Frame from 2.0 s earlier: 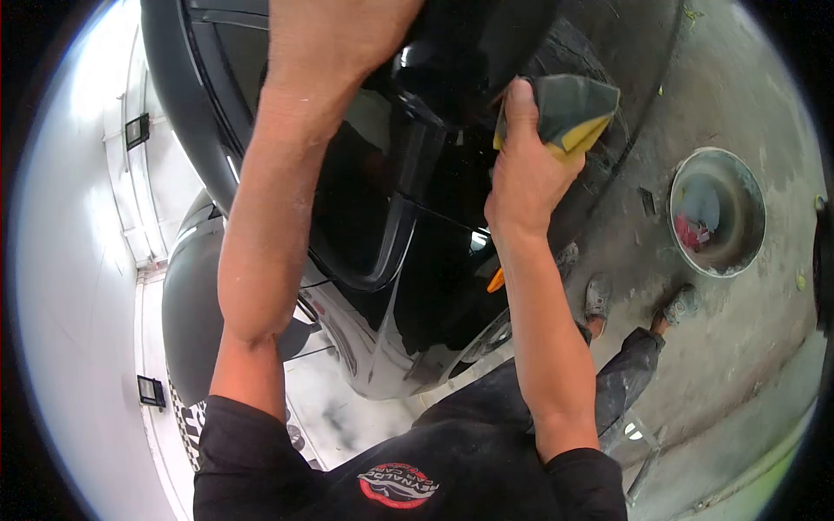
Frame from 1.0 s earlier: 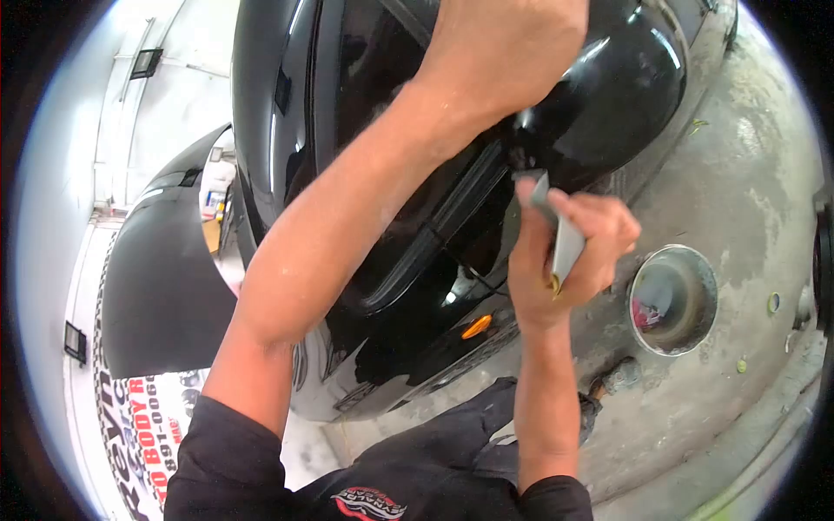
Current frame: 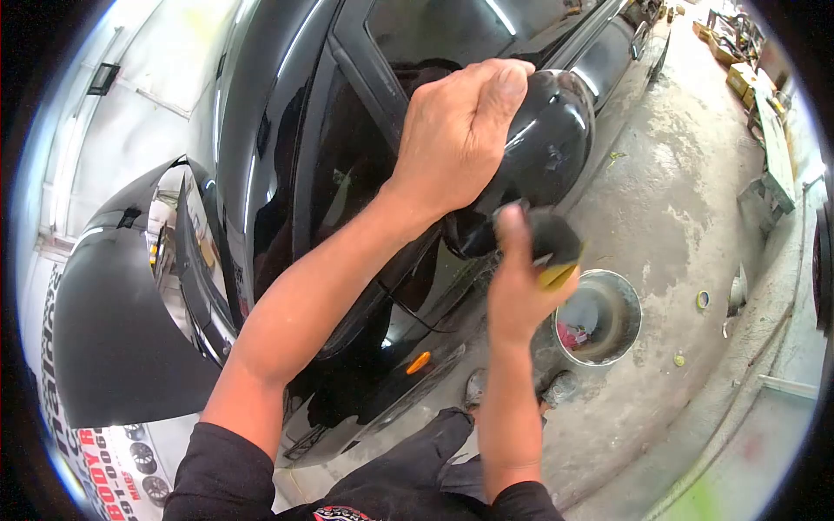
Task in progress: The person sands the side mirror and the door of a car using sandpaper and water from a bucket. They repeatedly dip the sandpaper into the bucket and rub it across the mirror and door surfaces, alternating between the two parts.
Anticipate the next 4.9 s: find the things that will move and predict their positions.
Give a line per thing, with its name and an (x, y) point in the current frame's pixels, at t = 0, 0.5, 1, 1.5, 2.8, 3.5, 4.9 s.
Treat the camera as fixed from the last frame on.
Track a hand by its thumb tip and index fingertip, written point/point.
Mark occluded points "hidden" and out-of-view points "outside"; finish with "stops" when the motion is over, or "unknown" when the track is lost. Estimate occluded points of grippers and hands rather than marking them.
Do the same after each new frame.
folded gray and yellow sandpaper: (553, 245) (626, 117) (618, 78) (610, 65) (446, 145) (539, 123) (455, 199)
left hand: (524, 71)/(522, 72) (537, 77)/(523, 66) (550, 93)/(537, 78) (508, 116)/(503, 82) (452, 291)/(441, 238) (431, 237)/(386, 185) (471, 333)/(447, 284)
right hand: (509, 208)/(531, 214) (587, 101)/(593, 101) (583, 79)/(588, 77) (572, 61)/(578, 64) (412, 170)/(452, 165) (473, 135)/(536, 104) (427, 209)/(454, 185)

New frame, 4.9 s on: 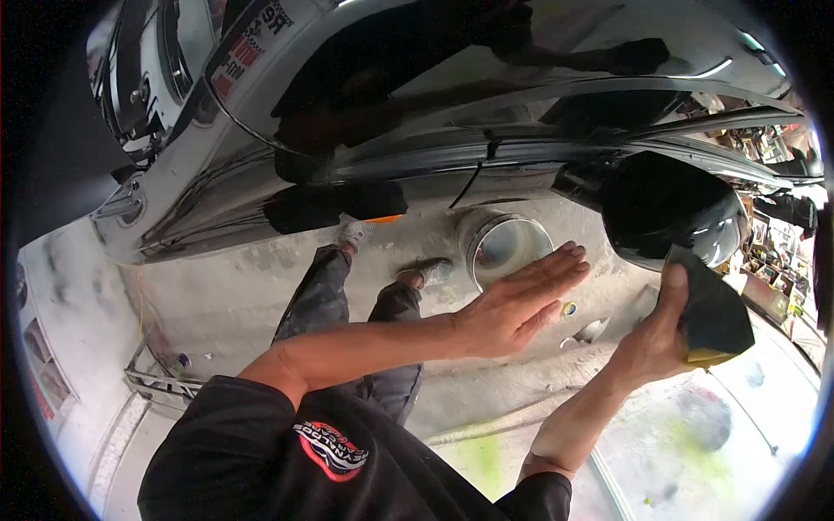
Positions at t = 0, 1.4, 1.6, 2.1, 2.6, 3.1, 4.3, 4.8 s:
folded gray and yellow sandpaper: (709, 313) (780, 283) (798, 301) (712, 281) (632, 214) (601, 238) (591, 336) (513, 261)
left hand: (556, 306)/(587, 264) (610, 292)/(623, 219) (674, 290)/(682, 198) (626, 281)/(629, 194) unknown
right hand: (681, 260)/(701, 273) (736, 239)/(745, 237) (771, 257)/(775, 250) (716, 250)/(721, 194) (681, 227)/(648, 172) (643, 232)/(613, 193) (599, 329)/(592, 286) (492, 283)/(507, 252)

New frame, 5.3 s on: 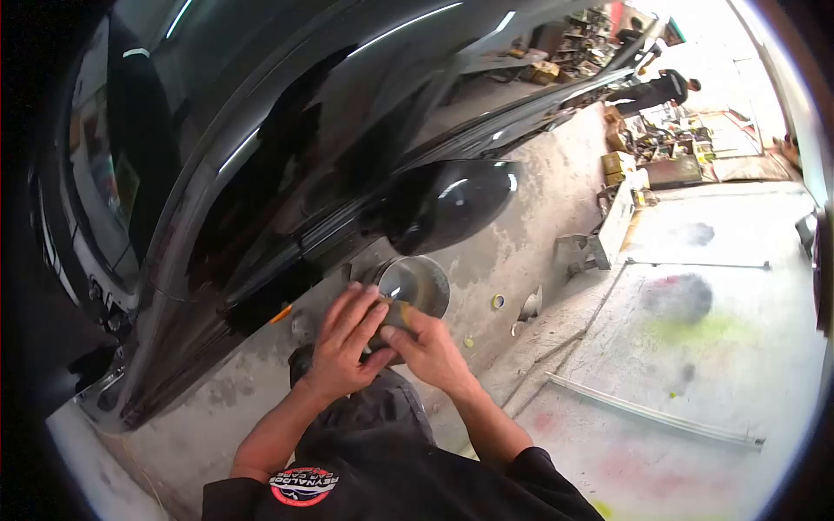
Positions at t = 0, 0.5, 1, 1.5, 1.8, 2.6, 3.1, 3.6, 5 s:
folded gray and yellow sandpaper: (394, 320) (429, 350) (437, 354) (408, 325) (361, 295) (380, 220) (378, 222) (385, 207) (376, 232)
left hand: (388, 345)/(383, 305) (433, 354)/(427, 343) (425, 364)/(422, 349) (399, 350)/(394, 323) (360, 310)/(351, 271) (370, 244)/(368, 207) (363, 245)/(363, 208) (369, 233)/(371, 194) (357, 254)/(364, 216)
right hand: (386, 331)/(387, 323) (433, 348)/(433, 331) (436, 357)/(436, 348) (401, 328)/(394, 311) (375, 315)/(374, 285) (421, 169)/(424, 146) (414, 172)/(419, 151) stops

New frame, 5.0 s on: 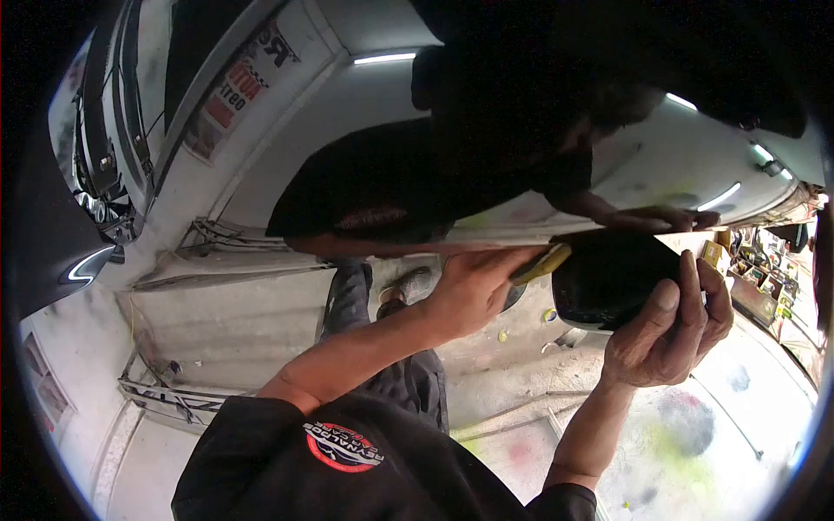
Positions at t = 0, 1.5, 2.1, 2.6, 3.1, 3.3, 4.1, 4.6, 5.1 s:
folded gray and yellow sandpaper: (541, 264) (520, 288) (541, 268) (545, 265) (570, 252) (571, 249) (556, 260) (546, 280) (580, 246)
left hand: (498, 270)/(539, 235) (482, 287)/(522, 260) (506, 267)/(545, 235) (502, 271)/(538, 235) (522, 265)/(558, 221) (525, 264)/(561, 220) (512, 264)/(552, 230) (505, 284)/(543, 250) (536, 267)/(567, 227)

